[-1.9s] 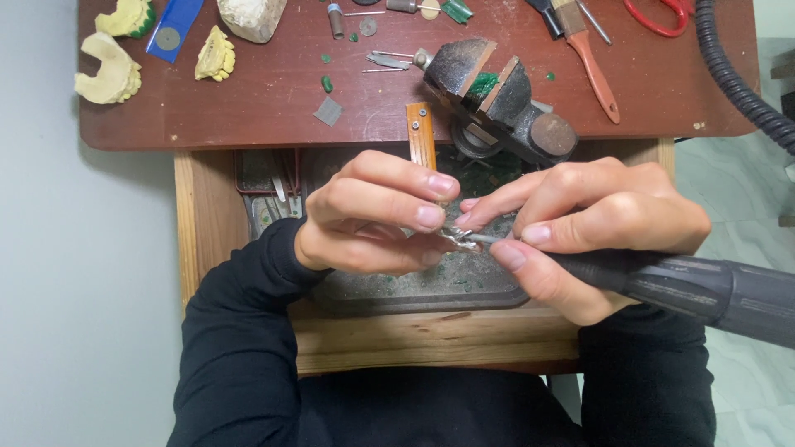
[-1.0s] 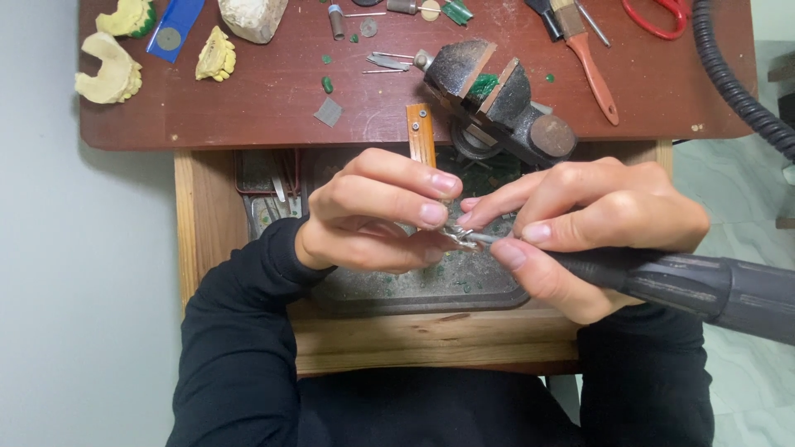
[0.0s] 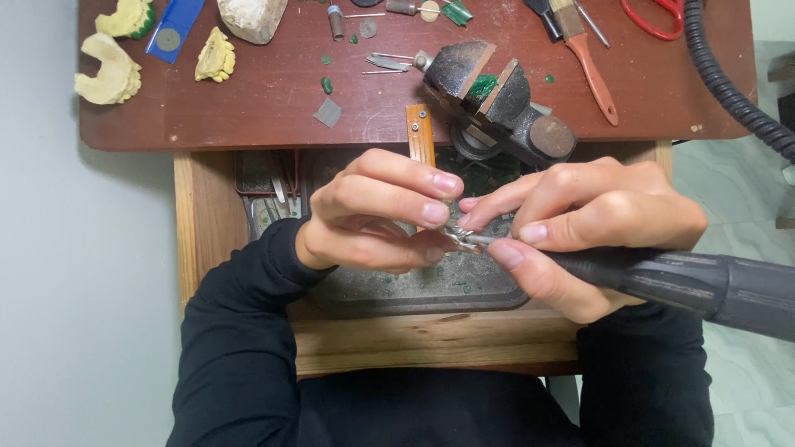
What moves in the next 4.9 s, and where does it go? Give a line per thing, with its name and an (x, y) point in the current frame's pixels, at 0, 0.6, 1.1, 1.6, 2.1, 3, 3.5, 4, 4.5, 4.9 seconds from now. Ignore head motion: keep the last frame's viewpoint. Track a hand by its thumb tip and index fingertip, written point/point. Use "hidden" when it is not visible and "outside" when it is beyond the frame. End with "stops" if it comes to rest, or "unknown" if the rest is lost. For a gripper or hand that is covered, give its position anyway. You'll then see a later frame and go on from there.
dark gray rotary tool: (673, 279) (680, 279) (679, 266) (683, 257) (677, 253) (682, 248) (698, 210) (697, 204) (683, 238) (681, 232)
silver dental grill: (456, 232) (458, 233) (465, 224) (466, 227) (470, 229) (470, 232) (465, 233) (473, 221) (474, 215) (476, 212)
pointed gray grinding bit: (477, 238) (481, 235) (483, 244) (484, 248) (483, 249) (487, 250) (500, 258) (498, 250) (486, 248) (487, 246)
left hand: (459, 243)/(443, 249) (463, 238)/(445, 248) (467, 241)/(454, 247) (466, 248)/(458, 247) (461, 246)/(458, 252) (467, 250)/(461, 253) (457, 251)/(456, 255) (478, 263)/(471, 245) (476, 248)/(474, 237) (476, 243)/(477, 236)
right hand: (496, 253)/(527, 242) (499, 250)/(532, 242) (496, 248)/(535, 244) (500, 250)/(535, 246) (500, 248)/(533, 248) (501, 245)/(537, 248) (526, 245)/(555, 231) (525, 241)/(554, 224) (503, 248)/(542, 237) (504, 243)/(540, 235)

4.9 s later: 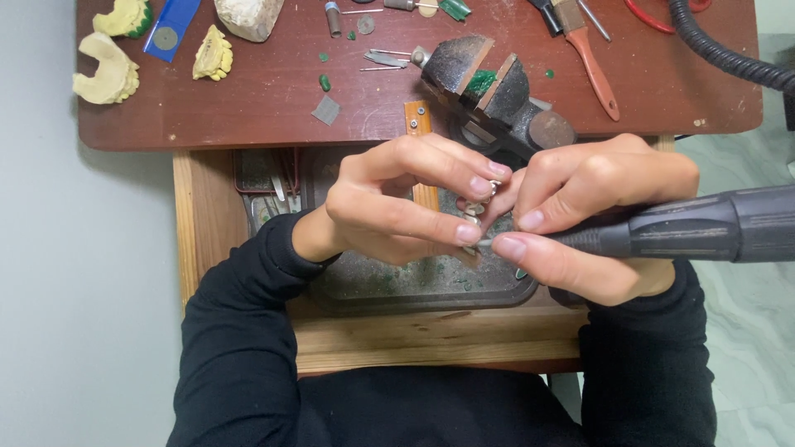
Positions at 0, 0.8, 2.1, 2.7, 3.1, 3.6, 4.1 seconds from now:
dark gray rotary tool: (681, 228) (697, 228) (679, 192) (679, 193) (678, 192) (677, 194) (703, 179)
silver dental grill: (473, 210) (462, 216) (466, 195) (468, 199) (468, 198) (467, 200) (374, 106)
pointed gray grinding bit: (484, 243) (492, 250) (496, 228) (496, 230) (495, 231) (496, 232) (505, 208)
left hand: (474, 241)/(474, 234) (462, 243)/(456, 236) (482, 245)/(474, 214) (480, 250)/(479, 220) (480, 250)/(479, 220) (478, 254)/(477, 220) (364, 116)/(394, 94)
right hand: (501, 241)/(538, 232) (524, 247)/(549, 228) (521, 221)/(553, 199) (519, 225)/(551, 203) (520, 225)/(553, 199) (520, 225)/(552, 203) (561, 193)/(568, 178)

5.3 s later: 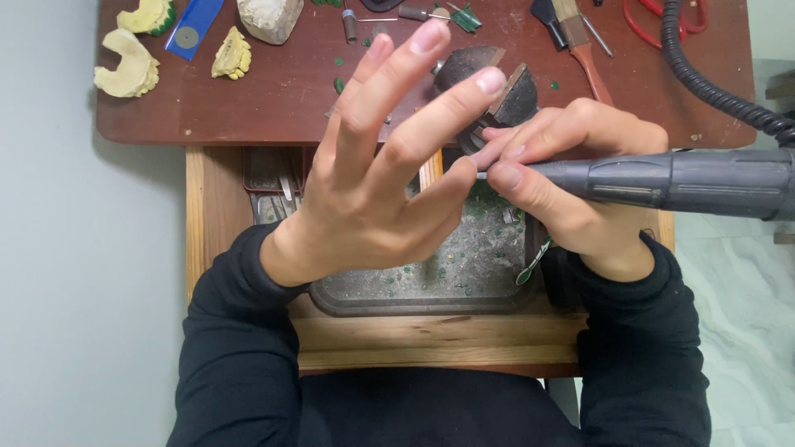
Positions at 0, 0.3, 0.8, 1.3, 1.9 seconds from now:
dark gray rotary tool: (646, 181) (638, 167) (643, 157) (640, 155) (634, 160)
pointed gray grinding bit: (481, 175) (478, 186) (474, 202) (474, 198) (472, 205)
left hand: (454, 159)/(477, 153) (465, 151)/(475, 143) (452, 180)/(453, 186) (467, 185)/(466, 189) (451, 191)/(457, 198)
right hand: (496, 165)/(519, 165) (478, 168)/(511, 170) (490, 194)/(525, 182) (484, 190)/(528, 178) (482, 211)/(505, 182)

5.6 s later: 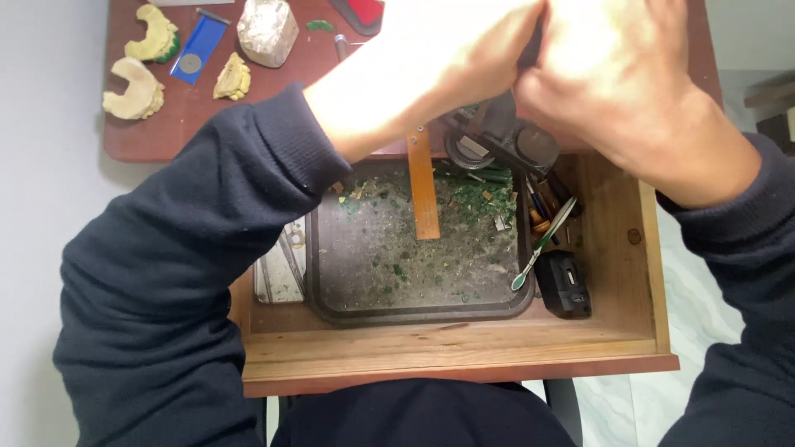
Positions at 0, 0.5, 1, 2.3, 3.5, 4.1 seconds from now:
dark gray rotary tool: (532, 47) (579, 51) (625, 80) (621, 152) (552, 218) (547, 222)
right hand: (546, 52)/(563, 41) (573, 74)/(596, 75) (621, 103)/(647, 107) (594, 140)/(607, 150) (517, 183)/(548, 202) (515, 184)/(546, 205)

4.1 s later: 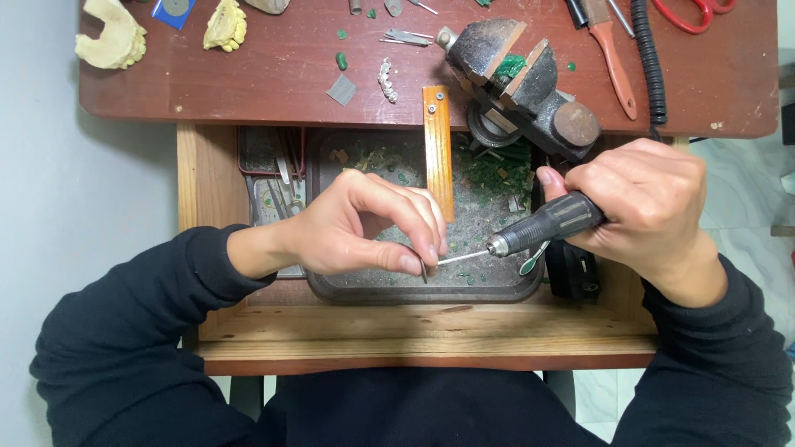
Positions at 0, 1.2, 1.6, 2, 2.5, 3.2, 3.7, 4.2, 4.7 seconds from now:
dark gray rotary tool: (576, 214) (561, 195) (569, 76) (631, 65) (721, 49) (715, 124) (630, 175) (602, 185) (608, 201)
silver dental grill: (385, 81) (385, 81) (385, 81) (385, 81) (447, 88) (566, 102) (543, 204) (547, 231) (556, 252)
brown cutting disc on mandrel: (425, 269) (443, 216) (490, 50) outside outside (725, 80) (612, 219) (583, 230) (592, 249)
left hand: (419, 272)/(433, 259) (448, 249)/(470, 170) (644, 75)/(637, 14) (661, 18)/(659, 53) unknown
right hand: (545, 168)/(577, 194) (537, 165)/(580, 195) (627, 104)/(638, 108) (633, 13)/(679, 59) (632, 65)/(700, 52) (651, 119)/(666, 85) (516, 213)/(589, 169) (524, 230)/(575, 188) (548, 236)/(584, 197)

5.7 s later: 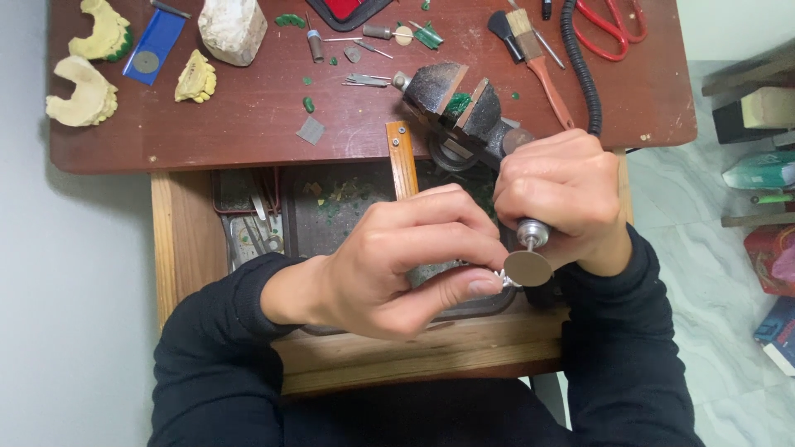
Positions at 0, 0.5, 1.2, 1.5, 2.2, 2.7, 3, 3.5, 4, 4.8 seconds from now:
silver dental grill: (503, 278) (503, 272) (506, 271) (505, 276) (501, 273) (504, 258) (500, 253) (496, 255) (494, 251) (493, 258)
brown cutting disc on mandrel: (528, 268) (533, 264) (545, 260) (530, 261) (531, 264) (546, 261) (534, 262) (522, 260) (523, 257) (518, 262)
left hand: (494, 281)/(501, 265) (499, 283)/(505, 259) (496, 283)/(506, 259) (497, 281)/(501, 264) (493, 276)/(501, 261) (492, 269)/(499, 248) (499, 274)/(489, 256) stops
right hand: (508, 259)/(521, 219) (513, 258)/(526, 217) (511, 252)/(530, 214) (506, 257)/(525, 218) (509, 260)/(523, 218) (481, 259)/(533, 218) (482, 262)/(528, 216) (490, 258)/(522, 215) (489, 271)/(523, 214) (489, 259)/(518, 219)

